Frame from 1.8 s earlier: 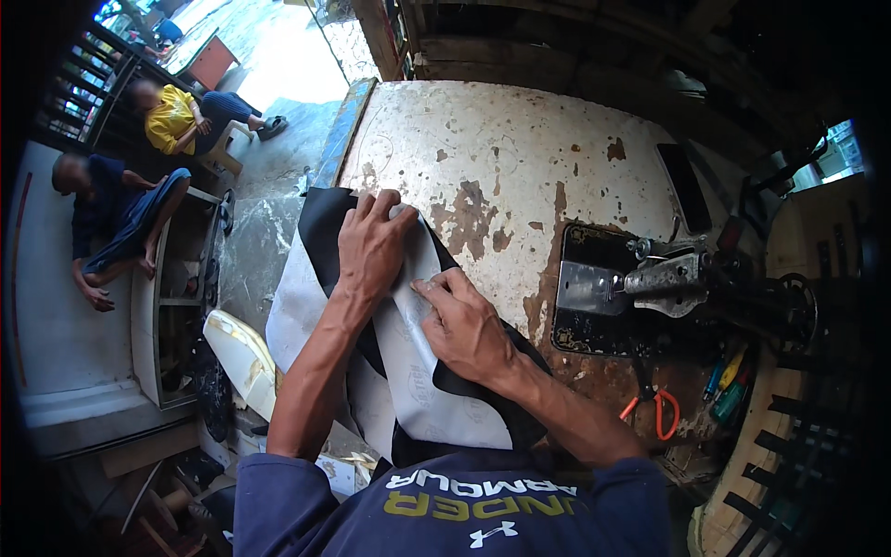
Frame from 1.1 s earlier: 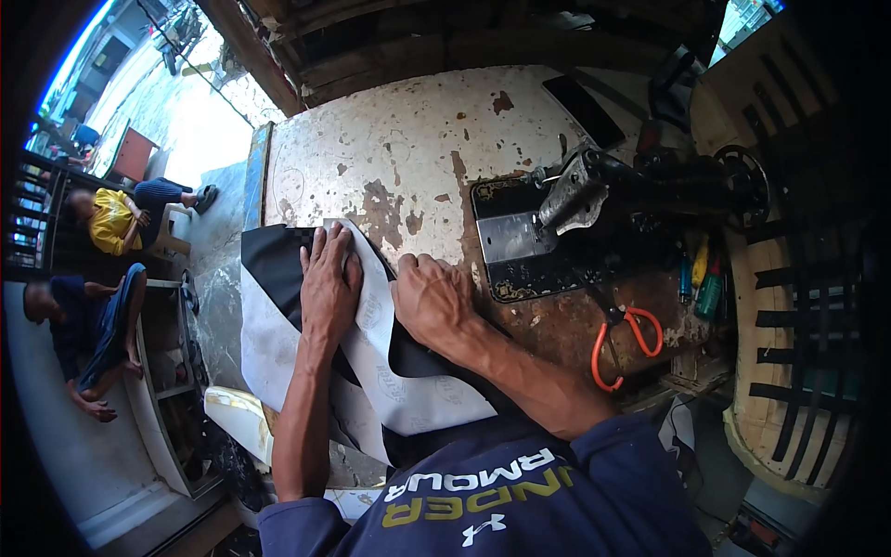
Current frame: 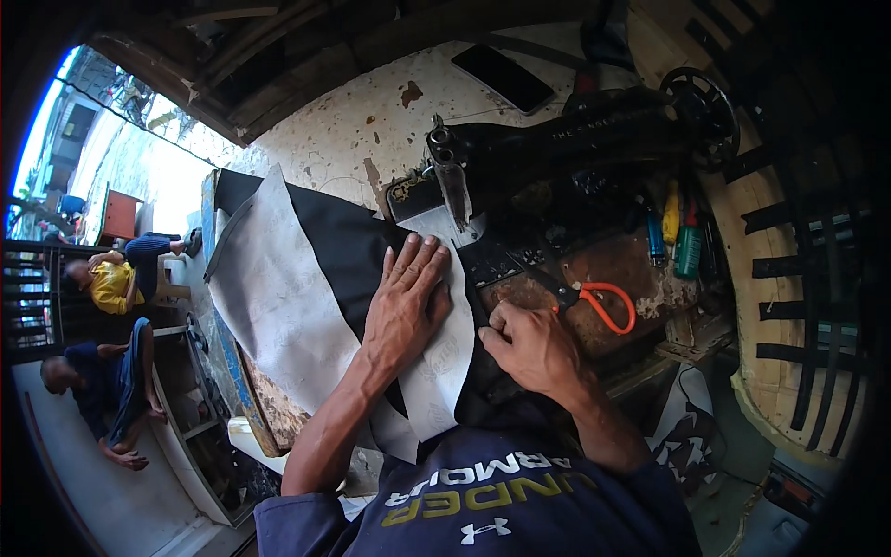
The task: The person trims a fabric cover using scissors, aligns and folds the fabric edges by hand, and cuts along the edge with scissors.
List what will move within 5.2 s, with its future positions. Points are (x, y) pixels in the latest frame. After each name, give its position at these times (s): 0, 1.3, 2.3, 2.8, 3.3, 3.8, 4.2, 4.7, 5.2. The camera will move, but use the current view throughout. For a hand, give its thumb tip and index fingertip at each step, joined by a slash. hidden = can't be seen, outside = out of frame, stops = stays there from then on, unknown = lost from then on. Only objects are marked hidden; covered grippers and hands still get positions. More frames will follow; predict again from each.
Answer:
left hand: (436, 288)/(443, 246) (457, 273)/(473, 230) (454, 273)/(466, 228) (452, 270)/(467, 228) (454, 277)/(472, 235) (449, 266)/(465, 225) (481, 339)/(470, 279) (456, 311)/(468, 273) (457, 311)/(464, 276)
right hand: (485, 322)/(499, 321) (696, 57)/(696, 54) (543, 224)/(543, 190) (464, 154)/(452, 132) (468, 154)/(457, 135) (496, 256)/(491, 241) (491, 356)/(495, 319) (496, 357)/(495, 328) (487, 359)/(487, 319)

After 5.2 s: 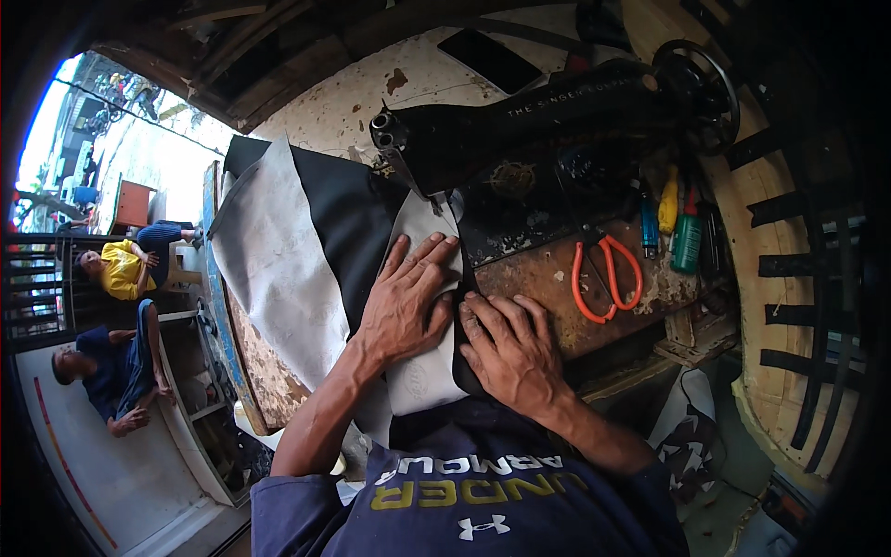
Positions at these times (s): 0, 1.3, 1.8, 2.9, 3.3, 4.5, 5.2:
black and grey fabric cover: (354, 278) (345, 258) (344, 255) (343, 250) (342, 249) (336, 244) (341, 241)
left hand: (440, 299)/(447, 264) (438, 276)/(444, 240) (444, 269)/(450, 237) (411, 302)/(445, 278) (435, 300)/(462, 276) (431, 267)/(449, 238) (417, 280)/(444, 255)
right hand: (467, 349)/(467, 308) (462, 350)/(463, 329) (458, 342)/(463, 324) (453, 357)/(453, 324) (452, 359)/(451, 325) (442, 327)/(444, 291) (449, 346)/(442, 312)

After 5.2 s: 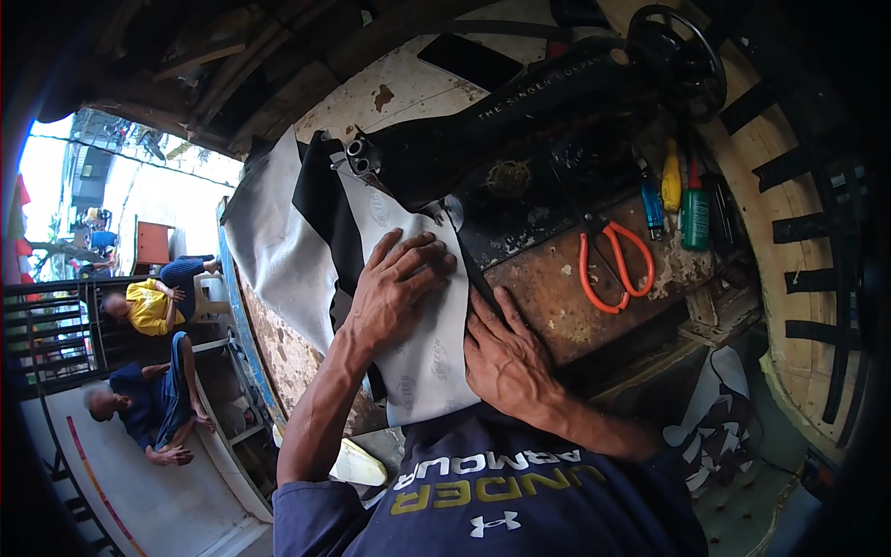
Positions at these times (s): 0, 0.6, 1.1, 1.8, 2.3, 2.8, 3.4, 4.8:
left hand: (429, 288)/(453, 261) (417, 269)/(444, 245) (456, 349)/(439, 297) (456, 307)/(466, 272) (452, 317)/(466, 284) (451, 312)/(465, 276) (448, 283)/(456, 250) (462, 295)/(462, 257)
right hand: (467, 350)/(457, 317) (450, 333)/(448, 302) (462, 358)/(454, 312) (464, 382)/(462, 368) (466, 387)/(460, 365) (457, 373)/(448, 349) (452, 365)/(439, 327) (456, 375)/(448, 358)

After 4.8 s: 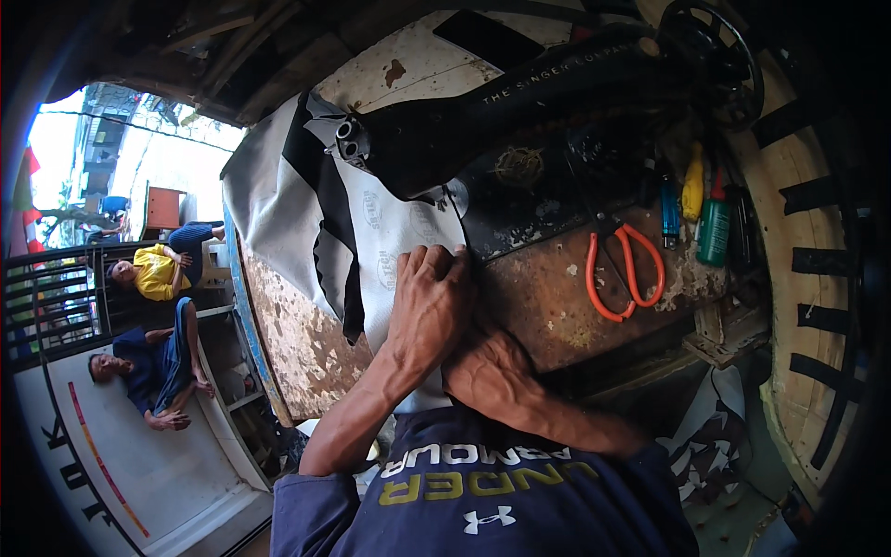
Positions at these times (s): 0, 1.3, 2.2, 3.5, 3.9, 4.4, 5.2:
black and grey fabric cover: (345, 231) (344, 216) (343, 215) stops
left hand: (463, 284)/(465, 245) (460, 259)/(457, 216) (454, 267)/(461, 233) (451, 260)/(459, 222) (441, 254)/(458, 217) (435, 256)/(450, 230) (434, 258)/(453, 234)
right hand: (451, 365)/(444, 346) (456, 341)/(445, 310) (452, 338)/(445, 308) (457, 329)/(453, 303) (465, 308)/(450, 280) (449, 326)/(451, 285) (414, 368)/(415, 346)

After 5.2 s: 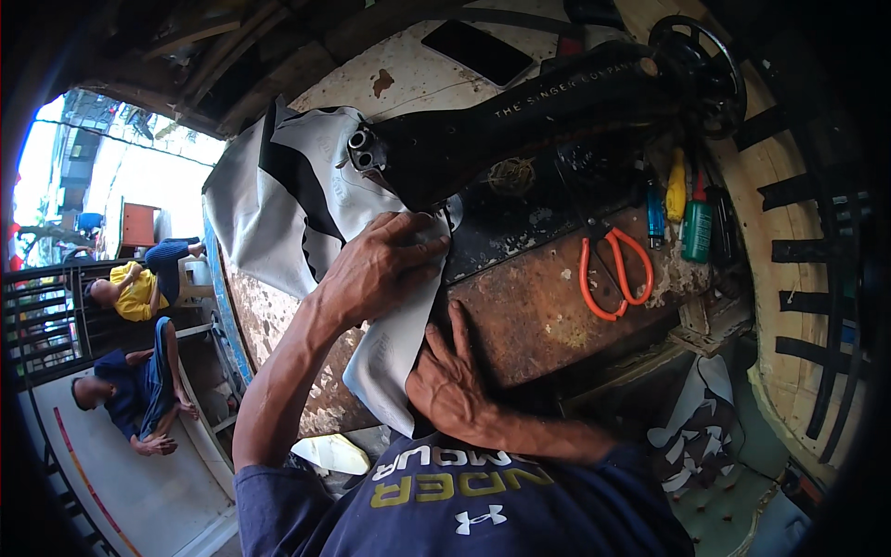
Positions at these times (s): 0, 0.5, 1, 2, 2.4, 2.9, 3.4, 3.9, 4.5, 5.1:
left hand: (427, 269)/(445, 245) (430, 273)/(449, 246) (423, 272)/(448, 244) (423, 261)/(442, 234) (431, 256)/(447, 235) (435, 255)/(447, 230) (442, 263)/(448, 233) (442, 266)/(447, 238) (440, 254)/(443, 227) (427, 252)/(437, 231)
right hand: (411, 380)/(409, 358) (438, 349)/(427, 321) (423, 350)/(414, 321) (446, 339)/(431, 313) (430, 338)/(416, 307) (439, 341)/(425, 310) (455, 349)/(439, 321) (451, 351)/(435, 323) (455, 336)/(441, 306) (458, 322)/(443, 293)

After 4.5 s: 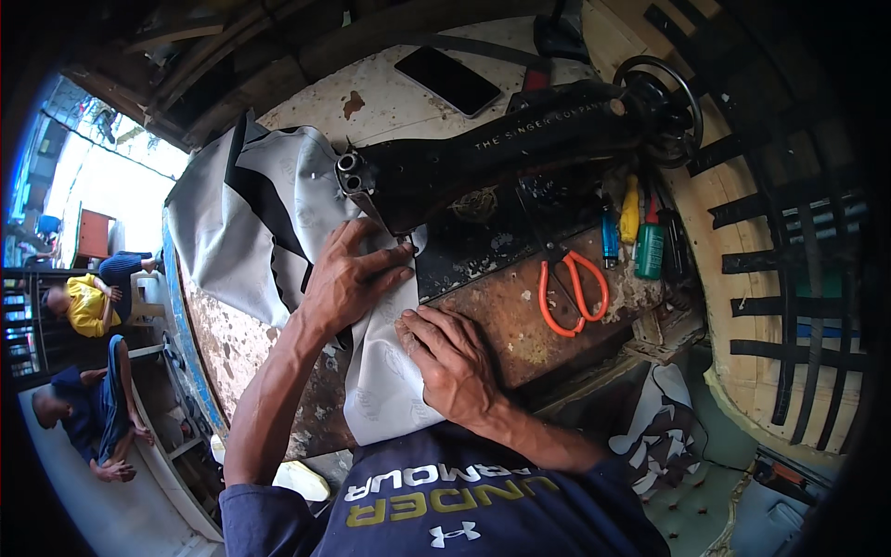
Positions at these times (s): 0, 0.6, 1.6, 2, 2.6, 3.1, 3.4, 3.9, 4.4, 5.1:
black and grey fabric cover: (298, 237) (299, 240) (291, 239) (292, 247) (291, 242) (293, 242) (295, 247) (303, 276) (299, 279) (299, 290)
left hand: (403, 277)/(407, 251) (390, 275)/(401, 254) (393, 278)/(410, 256) (394, 272)/(409, 245) (380, 273)/(400, 254) (383, 280)/(406, 258) (392, 284)/(411, 257) (393, 273)/(396, 248) (377, 298)/(389, 265) (368, 346)/(355, 286)
right hand: (420, 358)/(406, 328) (423, 343)/(408, 315) (403, 360)/(394, 321) (420, 344)/(405, 304) (406, 344)/(393, 298) (403, 347)/(392, 304) (412, 342)/(402, 303) (436, 327)/(416, 286) (430, 333)/(414, 292) (415, 338)/(406, 299)

